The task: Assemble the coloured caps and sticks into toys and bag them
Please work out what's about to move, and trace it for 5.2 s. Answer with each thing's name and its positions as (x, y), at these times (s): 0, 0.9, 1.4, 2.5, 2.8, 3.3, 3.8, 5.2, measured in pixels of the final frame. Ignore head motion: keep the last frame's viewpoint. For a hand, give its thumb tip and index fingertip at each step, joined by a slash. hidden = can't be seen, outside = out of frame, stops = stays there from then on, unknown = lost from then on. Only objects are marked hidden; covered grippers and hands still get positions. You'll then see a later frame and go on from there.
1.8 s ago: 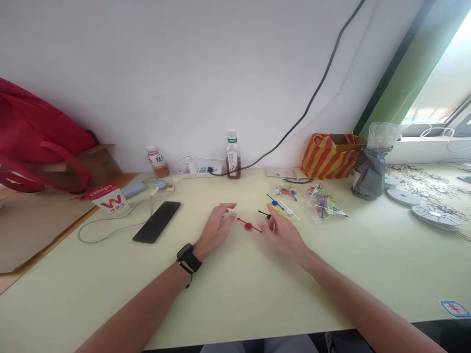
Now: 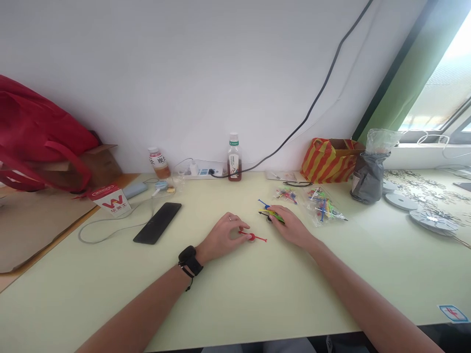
black cap-and-stick toy: (270, 218) (255, 239) stops
blue cap-and-stick toy: (266, 207) (240, 230) hidden (238, 229) stops
yellow cap-and-stick toy: (271, 213) (252, 230) hidden (251, 229) stops
small clear plastic bag: hidden hidden hidden hidden hidden (265, 168) (243, 182) (240, 202)
left hand: (251, 237)/(252, 230) (251, 235)/(252, 218) (276, 203)/(275, 180) (253, 187)/(250, 193) (241, 182)/(239, 186) (250, 187)/(244, 175) (237, 182)/(234, 189) (235, 194)/(233, 198)
right hand: (272, 218)/(266, 211) (266, 214)/(259, 210) (261, 172)/(259, 172) (262, 184)/(264, 184) (268, 176)/(267, 176) (273, 167)/(273, 161) (245, 193)/(247, 187) (255, 185)/(255, 186)

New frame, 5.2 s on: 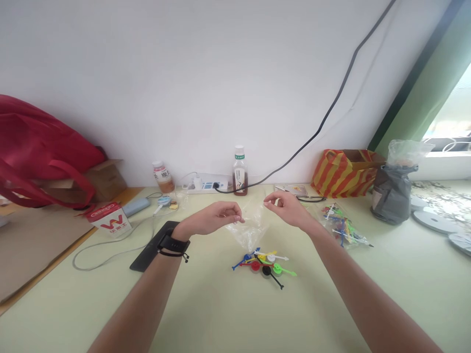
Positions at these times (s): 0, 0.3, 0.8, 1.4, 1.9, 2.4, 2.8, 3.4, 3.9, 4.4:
small clear plastic bag: (249, 225) (250, 220) (251, 209) (251, 200) (254, 199) (253, 199) (253, 202) (246, 205) (241, 206) (242, 208)
left hand: (243, 218)/(241, 221) (241, 213)/(239, 216) (245, 205)/(249, 205) (241, 189)/(246, 187) (242, 201)/(244, 199) (240, 208)/(244, 204) (244, 208)/(244, 207) (259, 235)/(276, 201) (241, 223)/(237, 194) (240, 225)/(239, 202)
right hand: (265, 204)/(265, 204) (267, 202)/(268, 206) (266, 213)/(253, 211) (271, 205)/(248, 203) (295, 185)/(258, 183) (300, 184)/(256, 188) (304, 187)/(256, 187) (261, 194)/(246, 207) (252, 219)/(254, 223) (239, 246)/(239, 252)

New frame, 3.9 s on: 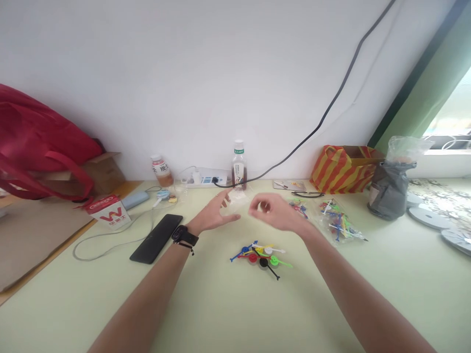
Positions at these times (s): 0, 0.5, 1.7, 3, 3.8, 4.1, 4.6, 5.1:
blue cap-and-stick toy: (244, 250) (242, 242) (259, 203) (245, 219) (229, 227) (230, 227) (236, 230) (235, 228)
white cap-and-stick toy: (268, 250) (268, 250) (268, 250) (268, 250) (270, 239) (271, 204) (259, 209) (240, 223)
small clear plastic bag: (239, 201) (240, 203) (248, 208) (250, 211) (243, 217) stops
left hand: (239, 217)/(236, 189) (239, 219)/(238, 197) (248, 224)/(250, 200) (244, 222)/(254, 209) (242, 219)/(251, 208) (241, 219)/(252, 209) (247, 224)/(259, 211) (244, 211)/(257, 209)
right hand: (250, 214)/(252, 217) (237, 239)/(236, 245) (267, 198)/(267, 196) (268, 198)/(268, 201) (271, 227)/(269, 228) (286, 202)/(285, 202) (271, 202)/(268, 204) (263, 211)/(260, 213)

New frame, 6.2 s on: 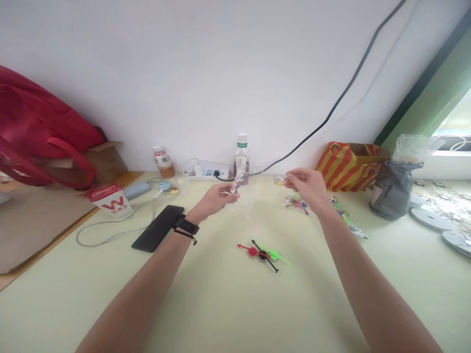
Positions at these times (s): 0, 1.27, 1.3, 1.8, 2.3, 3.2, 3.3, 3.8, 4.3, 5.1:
black cap-and-stick toy: (263, 255) (263, 255) (263, 255) (268, 212) (271, 184) (268, 189) (265, 194) (263, 201) (262, 202) (264, 207)
blue cap-and-stick toy: (235, 188) (239, 195) (239, 195) (238, 198) (240, 198) (241, 199) (242, 199) (243, 199) (243, 198) (246, 202)
white cap-and-stick toy: (238, 179) (242, 190) (242, 190) (241, 194) (242, 194) (245, 195) (245, 195) (246, 194) (246, 194) (250, 198)
yellow cap-and-stick toy: (280, 182) (252, 209) (252, 209) (247, 212) (249, 211) (253, 213) (254, 212) (256, 212) (258, 211) (260, 213)
small clear plastic bag: (245, 198) (248, 199) (248, 199) (247, 202) (249, 201) (251, 202) (251, 202) (253, 202) stops
left hand: (241, 196)/(240, 190) (245, 200)/(245, 197) (246, 201)/(245, 197) (245, 203)/(247, 197) (246, 204)/(248, 194) (248, 207)/(251, 196) (249, 206)/(252, 196) (250, 206)/(253, 197) (251, 204)/(254, 196) (255, 207)/(257, 201)
right hand: (285, 176)/(285, 177) (254, 238)/(253, 239) (254, 241)/(252, 242) (268, 201)/(268, 202) (281, 185)/(280, 184) (283, 184)/(277, 183) (279, 188)/(272, 187) (275, 196)/(268, 198) (275, 194)/(267, 196) (277, 199)/(275, 204)

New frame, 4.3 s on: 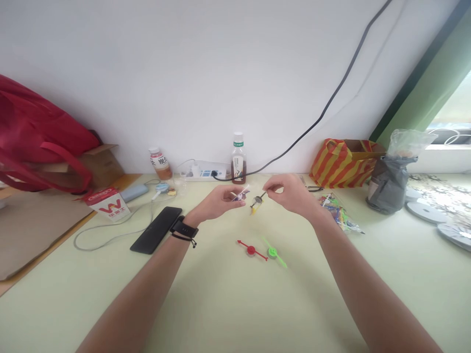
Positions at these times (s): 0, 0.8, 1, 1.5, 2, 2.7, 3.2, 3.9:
black cap-and-stick toy: (258, 200) (261, 206) (258, 205) (258, 207) (256, 204) (250, 202) (248, 206) (249, 207)
blue cap-and-stick toy: (240, 197) (243, 201) (242, 197) (247, 218) (244, 213) (244, 212) hidden hidden
white cap-and-stick toy: (243, 193) (246, 197) (245, 194) (249, 212) (247, 210) (245, 209) (245, 209) hidden
green cap-and-stick toy: (272, 252) (272, 252) (272, 252) (272, 252) (272, 252) (280, 202) (267, 181) (245, 199)
left hand: (248, 203)/(251, 195) (252, 206)/(254, 199) (251, 203)/(253, 196) (251, 212)/(252, 201) (244, 197)/(243, 194) (254, 217)/(255, 207) (255, 220)/(252, 211) (256, 219)/(254, 214)
right hand: (272, 192)/(264, 194) (273, 197)/(272, 202) (267, 188)/(271, 199) (263, 190)/(260, 192) (266, 241)/(266, 235) (273, 192)/(265, 194) (278, 171)/(272, 171) (253, 194)/(245, 196)

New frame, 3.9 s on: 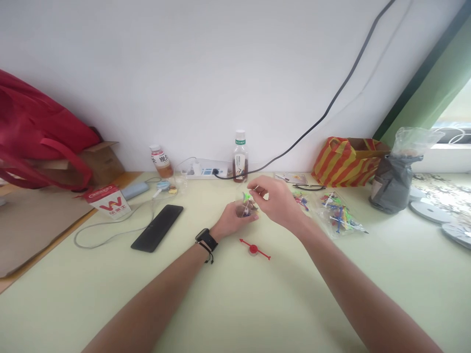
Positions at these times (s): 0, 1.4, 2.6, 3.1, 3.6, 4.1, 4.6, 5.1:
green cap-and-stick toy: (248, 197) (248, 211) hidden hidden hidden (247, 204) (252, 184) (250, 187)
left hand: (258, 218)/(256, 213) (258, 222)/(258, 217) (258, 220)/(254, 218) (258, 221)/(258, 223) (260, 221)/(255, 221) (259, 216)/(252, 214) (257, 213)/(252, 206) (257, 213)/(252, 208)
right hand: (256, 192)/(248, 194) (246, 219)/(239, 217) (245, 211)/(242, 215) (243, 210)/(240, 214) (244, 210)/(244, 214) (247, 196)/(244, 196) (260, 171)/(258, 176) (252, 180)/(249, 178)

